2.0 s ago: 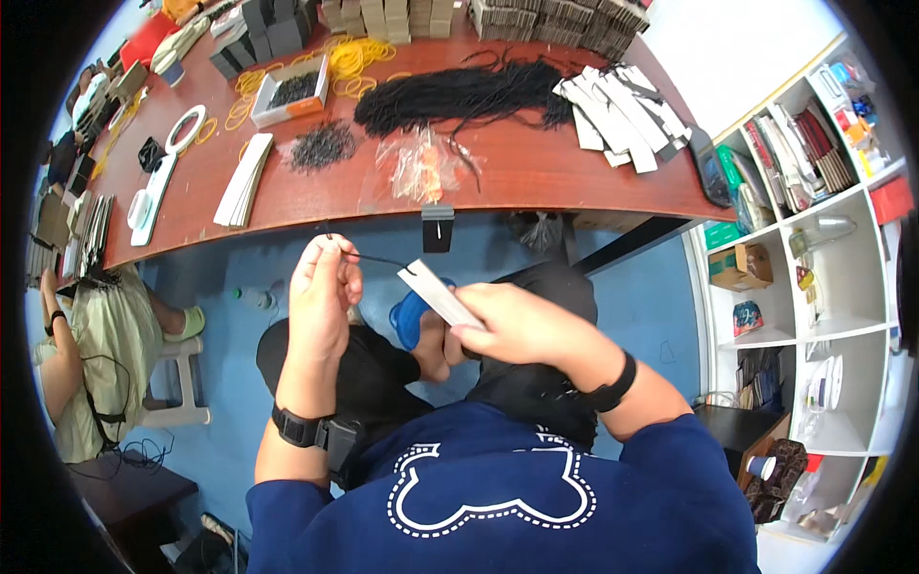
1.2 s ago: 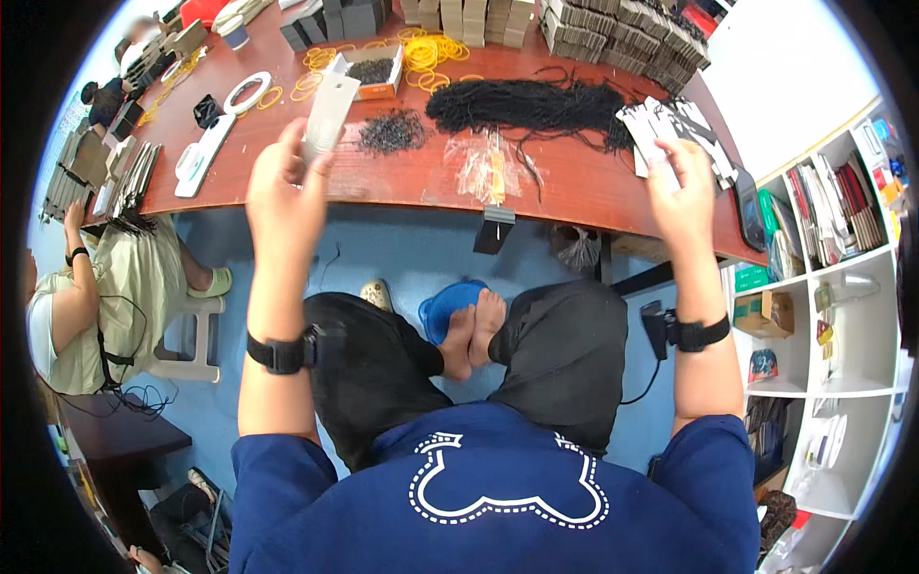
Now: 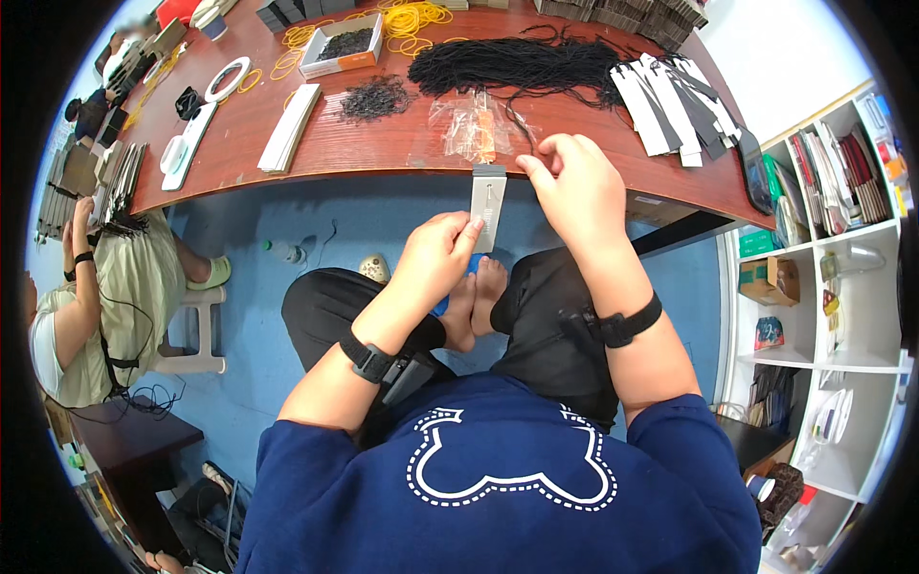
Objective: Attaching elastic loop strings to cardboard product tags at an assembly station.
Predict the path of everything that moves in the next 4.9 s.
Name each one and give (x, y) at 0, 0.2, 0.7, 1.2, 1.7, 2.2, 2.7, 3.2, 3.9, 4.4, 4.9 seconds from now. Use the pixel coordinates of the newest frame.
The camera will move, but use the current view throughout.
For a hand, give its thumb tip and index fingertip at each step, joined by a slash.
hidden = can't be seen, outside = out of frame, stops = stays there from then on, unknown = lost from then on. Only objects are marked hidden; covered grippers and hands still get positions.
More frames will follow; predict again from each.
black elastic string: (523, 129) (528, 129) (556, 212) (494, 191) (510, 256) (502, 254) (503, 240) (500, 246) (498, 253) stops
left hand: (475, 222)/(469, 221) (469, 207)/(470, 196) (537, 155)/(557, 171) (344, 165)/(354, 156) (466, 241)/(471, 224) (494, 255)/(502, 243) (398, 143)/(399, 138) (371, 105)/(369, 100) (382, 109)/(379, 106) (371, 106)/(366, 102) (369, 98)/(365, 94)
right hand: (535, 159)/(553, 160) (547, 152)/(558, 153) (568, 255)/(559, 241) (668, 228)/(662, 222) (571, 235)/(576, 222) (503, 248)/(514, 234) (508, 241)/(502, 243) stops

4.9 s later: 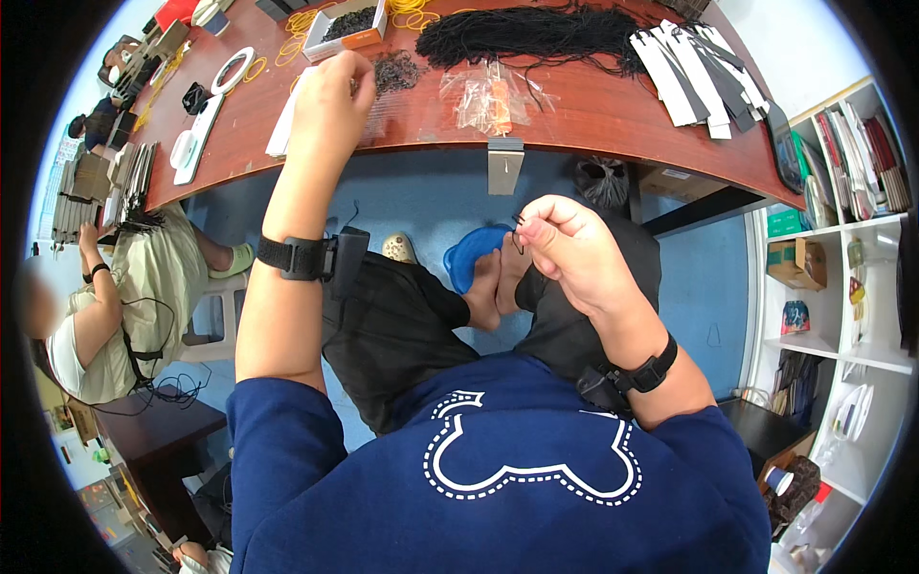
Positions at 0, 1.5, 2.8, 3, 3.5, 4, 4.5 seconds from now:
small black safety pin: (365, 79) (499, 232) (500, 226) (504, 234) (504, 230) (511, 232) (511, 229)
left hand: (372, 76)/(367, 73) (483, 242)/(496, 226) (494, 230)/(486, 231) (497, 231)/(488, 229) (492, 232)/(486, 228) (502, 238)/(492, 233) (500, 242)/(494, 235)
right hand: (527, 221)/(520, 226) (520, 234)/(516, 236) (521, 237)/(524, 241) (519, 237)/(528, 245) (515, 239)/(524, 248) (522, 234)/(531, 243) (520, 229)/(519, 227)

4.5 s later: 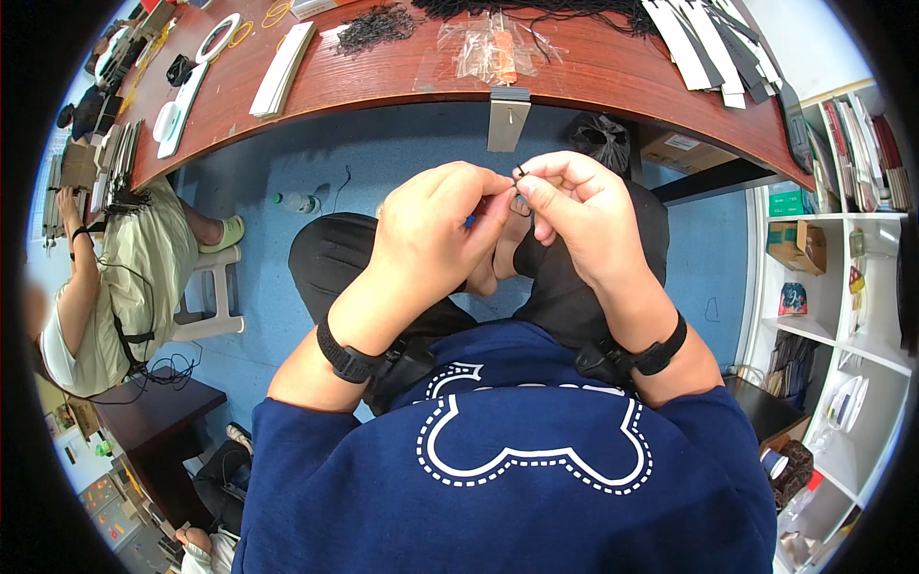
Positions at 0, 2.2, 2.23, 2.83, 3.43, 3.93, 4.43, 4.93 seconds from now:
black elastic string: (518, 187) (498, 218) (498, 218) (495, 198) (494, 192) (510, 194) (508, 229) (506, 230)
left hand: (503, 197)/(496, 189) (497, 222)/(495, 234) (496, 222)/(495, 234) (493, 209)/(489, 207) (492, 198)/(495, 203) (493, 194)/(496, 198) (509, 233)/(508, 239) (504, 230)/(503, 242)
right hand: (525, 184)/(524, 182) (510, 220)/(505, 215) (510, 220)/(505, 215) (513, 202)/(512, 195) (524, 211)/(515, 204) (528, 202)/(521, 185) (518, 211)/(518, 200) (514, 232)/(510, 216)

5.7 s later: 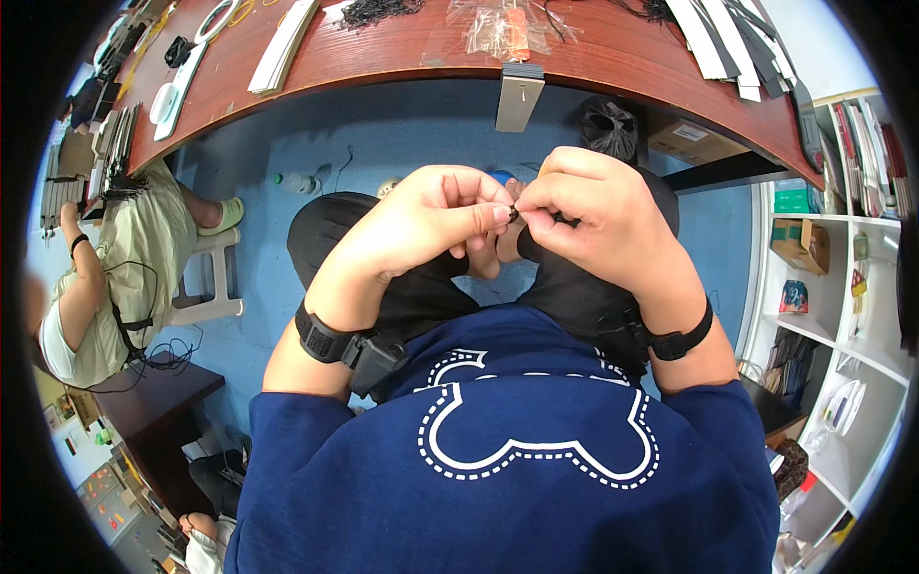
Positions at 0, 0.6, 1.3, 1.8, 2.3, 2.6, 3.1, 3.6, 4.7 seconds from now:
black elastic string: (514, 214) (513, 216) (511, 210) (511, 200) (518, 184) (517, 185) (510, 205) (512, 187) (517, 221)
left hand: (508, 211)/(505, 220) (511, 209)/(510, 218) (507, 201)/(505, 219) (508, 209)/(502, 209) (502, 194)/(495, 187) (499, 196)/(499, 186) (497, 209)/(497, 195) (497, 192)/(494, 191) (495, 186)/(494, 180)
right hand: (536, 215)/(538, 208) (537, 215)/(543, 207) (529, 214)/(533, 206) (530, 209)/(525, 198) (524, 194)/(534, 182) (524, 190)/(527, 179) (518, 205)/(516, 199) (525, 196)/(514, 168) (517, 199)/(512, 195)

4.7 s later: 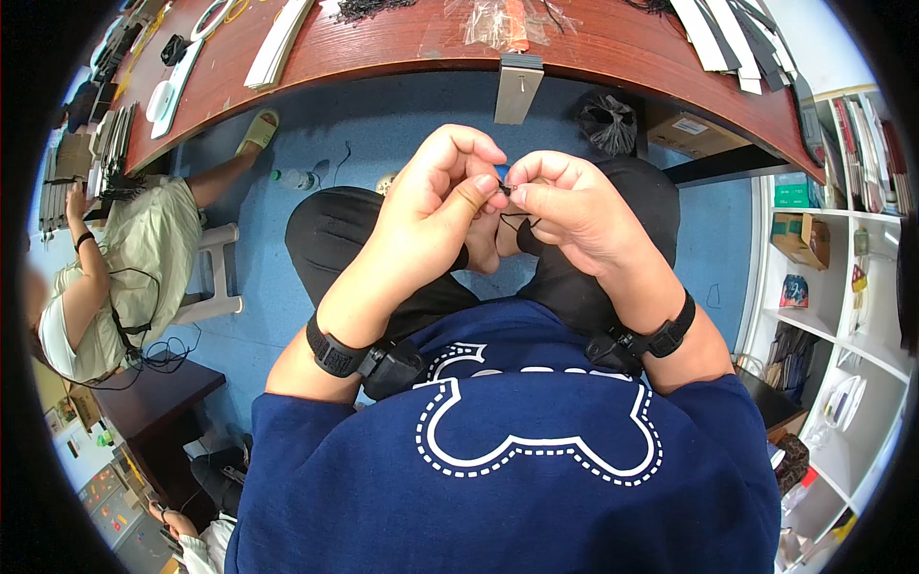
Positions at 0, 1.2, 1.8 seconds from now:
black elastic string: (515, 212) (513, 146) (527, 108)
left hand: (493, 177)/(491, 171) (494, 179)/(494, 180) (498, 134)/(500, 82)
right hand: (516, 189)/(510, 186) (529, 117)/(518, 114) (534, 121)/(535, 88)

